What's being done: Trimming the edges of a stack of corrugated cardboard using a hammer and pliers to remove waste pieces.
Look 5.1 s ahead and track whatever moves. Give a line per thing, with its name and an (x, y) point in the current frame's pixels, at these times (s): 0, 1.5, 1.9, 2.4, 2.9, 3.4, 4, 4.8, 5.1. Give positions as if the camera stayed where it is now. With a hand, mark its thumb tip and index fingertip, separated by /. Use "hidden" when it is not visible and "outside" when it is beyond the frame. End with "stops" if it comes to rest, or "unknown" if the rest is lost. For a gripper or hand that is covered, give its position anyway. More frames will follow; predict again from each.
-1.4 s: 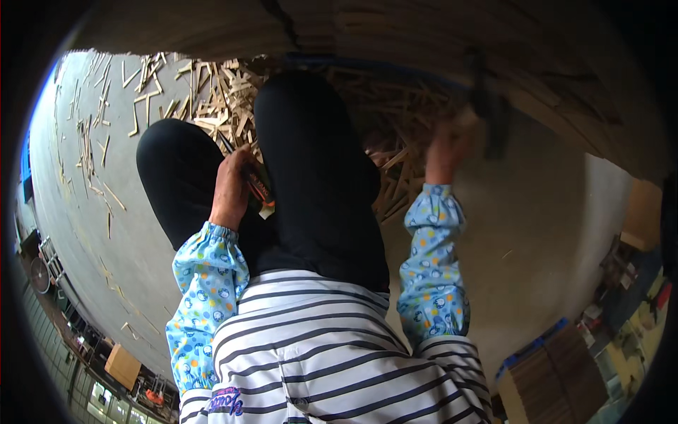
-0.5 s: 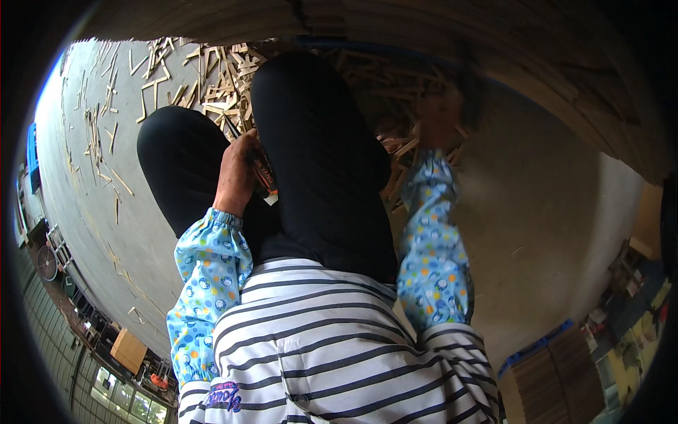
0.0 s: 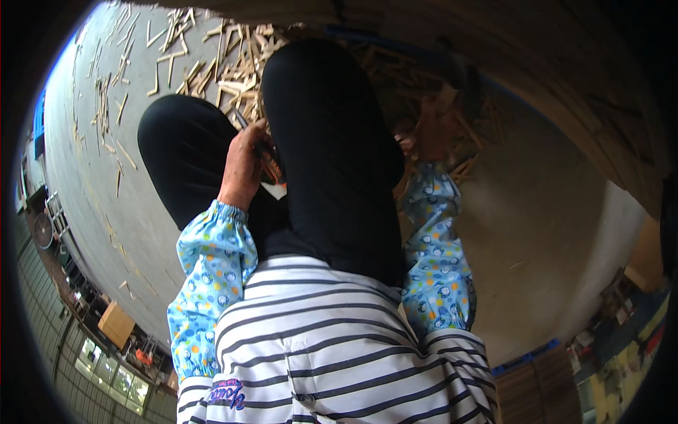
claw hammer with wooden handle: (449, 93) (429, 102) (433, 102) (461, 110) (484, 130) (490, 124) (513, 134) (616, 116) (584, 104)
pliers with orange and black handles: (261, 148) (256, 158) (261, 156) (259, 158) (264, 164) (265, 165) (284, 146) (293, 132) (302, 131)
left hand: (260, 125)/(268, 135) (253, 131)/(267, 141) (260, 132)/(276, 140) (254, 132)/(271, 136) (263, 128)/(277, 135) (262, 124)/(275, 130) (286, 118)/(292, 128) (299, 107)/(303, 120) (308, 104)/(311, 116)
right hand: (422, 97)/(437, 95) (402, 112)/(415, 104) (415, 106)/(424, 98) (439, 111)/(452, 110) (458, 120)/(468, 121) (485, 123)/(479, 115) (495, 127)/(508, 126) (593, 129)/(526, 129) (559, 113)/(529, 123)

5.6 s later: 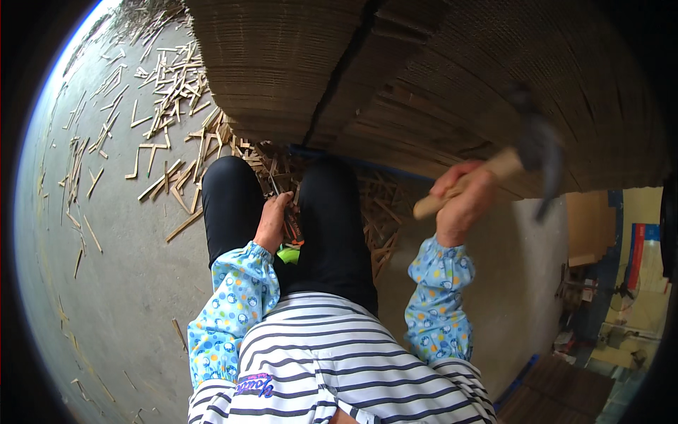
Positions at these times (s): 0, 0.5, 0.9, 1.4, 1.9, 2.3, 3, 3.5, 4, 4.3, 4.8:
claw hammer with wooden handle: (502, 165) (526, 168) (528, 151) (527, 124) (591, 199) (551, 195) (487, 179) (484, 175) (523, 10) hidden outside
pliers with orange and black handles: (286, 210) (289, 211) (292, 209) (284, 212) (285, 210) (284, 210) (284, 211) (286, 213) (294, 208) (299, 205) (301, 201)
left hand: (291, 194)/(294, 203) (293, 194)/(297, 200) (297, 194)/(300, 202) (290, 193)/(294, 201) (290, 196)/(292, 205) (288, 196)/(290, 204) (289, 197)/(291, 205) (289, 200)/(293, 208) (299, 193)/(302, 201) (304, 191)/(305, 200) (307, 188)/(308, 196)
right hand: (487, 172)/(463, 171) (513, 164)/(483, 155) (513, 151)/(484, 150) (529, 136)/(495, 151) (586, 199)/(557, 178) (542, 188)/(520, 181) (493, 189)/(475, 187) (472, 179)/(456, 191) (504, 22)/(433, 39) outside outside

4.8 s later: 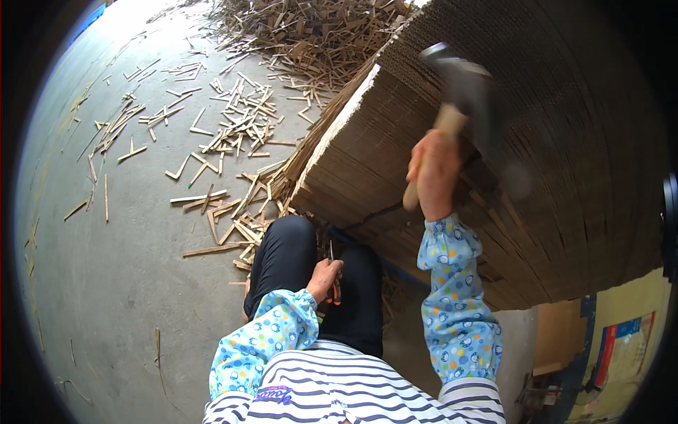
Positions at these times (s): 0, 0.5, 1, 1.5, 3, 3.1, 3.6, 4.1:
claw hammer with wooden handle: (448, 123) (485, 103) (584, 100) (507, 93) (568, 120) (601, 152) (500, 149) (516, 232)
pliers with orange and black handles: (334, 272) (328, 274) (331, 274) (329, 274) (329, 278) (331, 278) (327, 278) (321, 277)
left hand: (342, 264)/(340, 270) (336, 263)/(335, 270) (338, 264)/(336, 271) (336, 265)/(335, 273) (337, 269)/(336, 276) (340, 269)/(338, 275) (336, 265)/(335, 271) (329, 268)/(326, 274)
right hand: (438, 129)/(423, 148) (486, 111)/(463, 135) (589, 105)/(541, 98) (526, 88)/(498, 113) (572, 122)/(542, 140) (587, 139)/(552, 144) (498, 157)/(483, 176) (509, 242)/(488, 246)

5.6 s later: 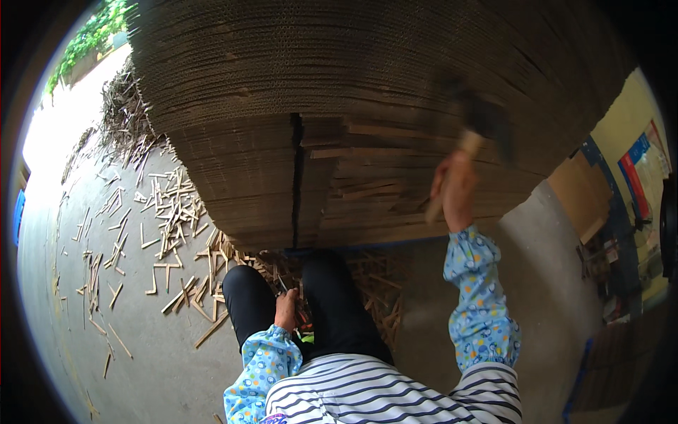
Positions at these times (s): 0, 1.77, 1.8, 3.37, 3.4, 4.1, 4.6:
claw hammer with wooden handle: (469, 145) (566, 66) (562, 73) (524, 22) (531, 18) (546, 68) (582, 74)
right hand: (461, 150)/(443, 167) (555, 73)/(514, 83) (563, 75)/(518, 79) (552, 4)/(523, 19) (548, 3)/(522, 21) (559, 62)/(541, 83) (573, 62)/(545, 74)

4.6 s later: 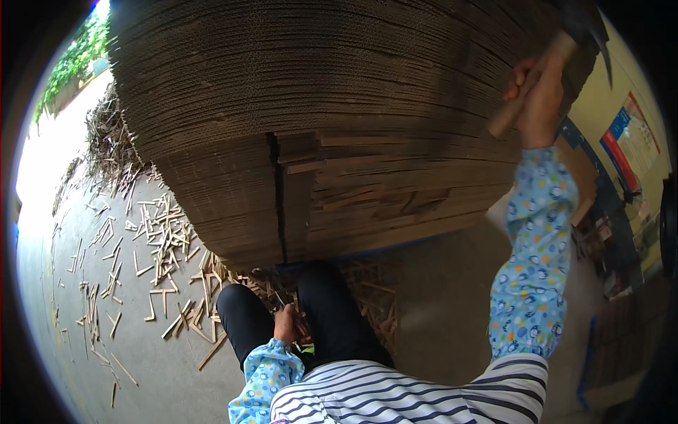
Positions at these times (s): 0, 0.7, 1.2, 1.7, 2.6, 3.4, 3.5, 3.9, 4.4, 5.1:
claw hammer with wooden handle: (551, 61) (513, 136) (483, 196) (422, 242) (364, 274) (366, 270) (354, 267) (366, 269) (388, 273) (347, 283)
pliers with orange and black handles: (292, 317) (287, 317) (290, 318) (287, 325) (275, 339) (278, 340) (285, 339) (280, 339) stops
left hand: (292, 304)/(297, 309) (289, 306)/(293, 311) (291, 309)/(296, 314) (285, 310)/(289, 315) (270, 322)/(274, 328) (274, 324)/(278, 330) (281, 322)/(285, 327) (275, 322)/(282, 328) stops
right hand: (541, 51)/(515, 67) (513, 137)/(487, 149) (472, 198)/(456, 204) (419, 245)/(409, 254) (348, 278)/(350, 275) (342, 273)/(345, 267) (354, 270)/(351, 268) (358, 274)/(359, 271) (370, 274)/(371, 269) (339, 288)/(345, 283)

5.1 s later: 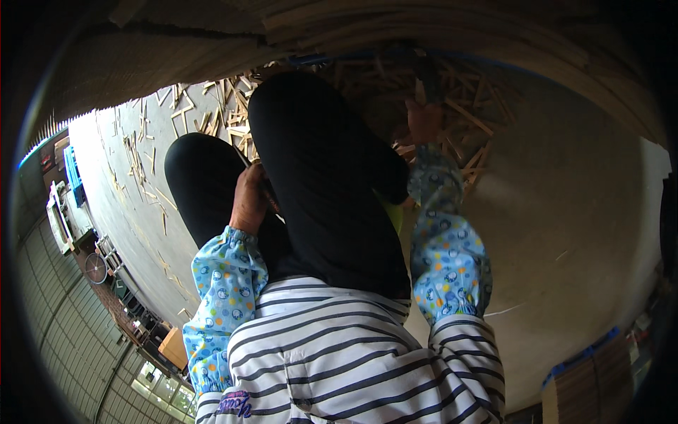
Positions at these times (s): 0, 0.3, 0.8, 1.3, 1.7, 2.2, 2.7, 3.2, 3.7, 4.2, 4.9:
claw hammer with wooden handle: (422, 91) (430, 99) (386, 162) (373, 156) (304, 161) (302, 166) (307, 161) (307, 165) (321, 167) (305, 168) (308, 165)
pliers with orange and black handles: (265, 188) (239, 179) (362, 181) (367, 174) (519, 149) (547, 100) (538, 200) (536, 97) (526, 203) (530, 92) (531, 128)
left hand: (261, 160)/(272, 165) (227, 150)/(235, 162) (374, 151)/(410, 162) (372, 159)/(401, 140) (300, 141)/(308, 113) (296, 146)/(301, 138) (300, 140)/(305, 133) (298, 142)/(305, 136) (315, 145)/(320, 140) (297, 146)/(301, 141) (301, 141)/(306, 138)
right hand: (404, 97)/(420, 88) (421, 104)/(432, 98) (391, 203)/(392, 165) (365, 204)/(380, 188) (511, 156)/(499, 143) (546, 92)/(536, 88) (533, 193)/(531, 193) (533, 94)/(525, 99) (524, 200)/(522, 201) (526, 82)/(518, 91) (531, 131)/(519, 127)

